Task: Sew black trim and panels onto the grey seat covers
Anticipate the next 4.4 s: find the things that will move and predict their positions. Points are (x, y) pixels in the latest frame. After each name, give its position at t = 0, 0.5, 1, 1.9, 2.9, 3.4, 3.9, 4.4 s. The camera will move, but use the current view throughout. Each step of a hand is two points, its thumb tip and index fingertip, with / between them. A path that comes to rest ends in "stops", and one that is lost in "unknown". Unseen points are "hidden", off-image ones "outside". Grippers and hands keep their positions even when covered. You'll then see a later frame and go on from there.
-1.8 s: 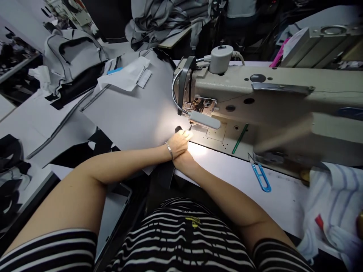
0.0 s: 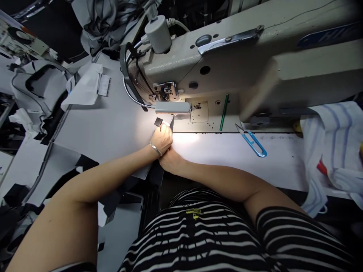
grey seat cover with black edging: (102, 125) (109, 129) (112, 131) (113, 127) (112, 120) (115, 115) (116, 106) (114, 106)
left hand: (168, 136)/(168, 135) (166, 136)/(168, 139) (169, 137)/(170, 140) (172, 123)/(173, 122) (166, 142)/(171, 140) (169, 132)/(173, 131) (167, 134)/(171, 129) (167, 135)/(172, 135)
right hand: (160, 158)/(157, 154) (161, 160)/(161, 160) unknown

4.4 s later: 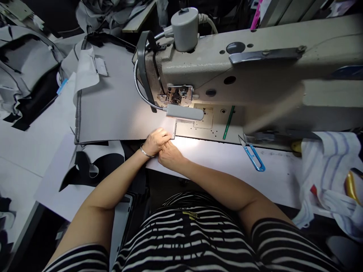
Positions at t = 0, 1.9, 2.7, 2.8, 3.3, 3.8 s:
grey seat cover with black edging: (113, 98) (121, 92) (117, 93) (113, 103) (103, 135) (105, 138)
green pen: (229, 122) (229, 122) (234, 112) (232, 113) (161, 165) (148, 149)
left hand: (168, 137)/(173, 138) (171, 117)/(173, 121) (151, 119)/(158, 115) (144, 129)/(152, 123) (118, 169)/(128, 162) (120, 171)/(130, 164)
right hand: (159, 152)/(158, 146) (186, 127)/(180, 123) (223, 120)/(226, 116) (228, 119)/(229, 116) (163, 168)/(161, 158) (143, 146)/(144, 145)

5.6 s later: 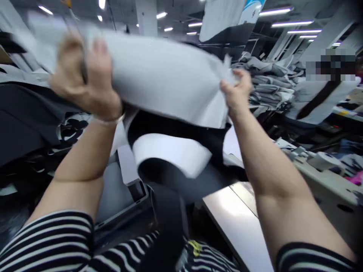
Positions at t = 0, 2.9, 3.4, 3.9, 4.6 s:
grey seat cover with black edging: (156, 87) hidden (176, 161) (160, 137) (160, 137)

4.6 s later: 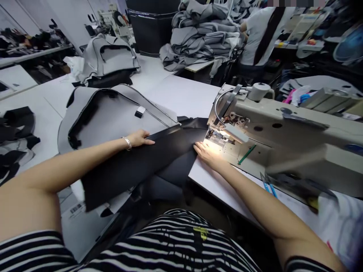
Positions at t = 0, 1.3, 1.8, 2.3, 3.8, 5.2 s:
grey seat cover with black edging: (113, 125) (113, 125) (115, 134) (115, 135) (125, 134) (129, 146)
long black leather panel: (145, 162) (157, 178) (166, 176) (165, 176) (173, 179) (177, 170)
left hand: (156, 142)/(148, 141) (190, 139)/(185, 141) (196, 135)/(193, 136) (197, 136)/(193, 136) (206, 135)/(204, 134) (72, 137)/(67, 148)
right hand: (198, 150)/(195, 147) (187, 151)/(186, 144) (194, 150)/(190, 152) (191, 152)/(190, 150) (201, 154)/(199, 152) (189, 157)/(181, 153)

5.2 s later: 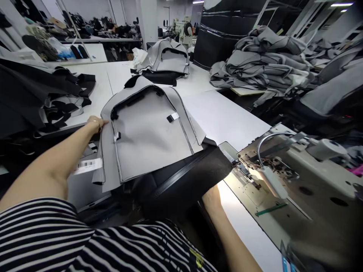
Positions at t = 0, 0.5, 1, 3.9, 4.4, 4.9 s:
grey seat cover with black edging: (150, 140) (177, 129) (173, 128) (179, 135) (173, 135) (172, 137)
long black leather panel: (184, 185) (187, 182) (176, 174) (180, 183) (177, 186) (180, 187)
left hand: (115, 114)/(107, 121) (186, 95)/(177, 95) (213, 174)/(217, 174) (220, 177)/(220, 175) (220, 176)/(221, 175) (228, 207)/(226, 205)
right hand: (203, 180)/(196, 171) (208, 181)/(198, 175) (192, 182)/(188, 181) outside outside unknown

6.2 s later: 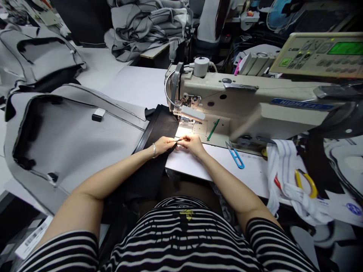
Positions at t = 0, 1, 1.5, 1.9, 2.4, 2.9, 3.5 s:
grey seat cover with black edging: (82, 144) (88, 139) (89, 135) (91, 134) (93, 134) (92, 132) (91, 136)
long black leather panel: (149, 168) (146, 166) (145, 168) (145, 167) (146, 168) (144, 175) (144, 177)
thin black trim strip: (178, 141) (173, 135) (172, 137) (173, 136) (174, 135) (174, 136) (171, 145)
left hand: (179, 144)/(181, 146) (174, 123)/(174, 125) (175, 123)/(175, 125) (175, 124)/(176, 125) (174, 125)/(176, 124) (175, 139)/(174, 131) (164, 151)/(168, 152)
right hand: (176, 142)/(179, 142) (171, 147)/(169, 147) (162, 152)/(163, 151) (164, 151)/(164, 150) (165, 151)/(165, 151) (168, 153)/(169, 150) (161, 170)/(161, 173)

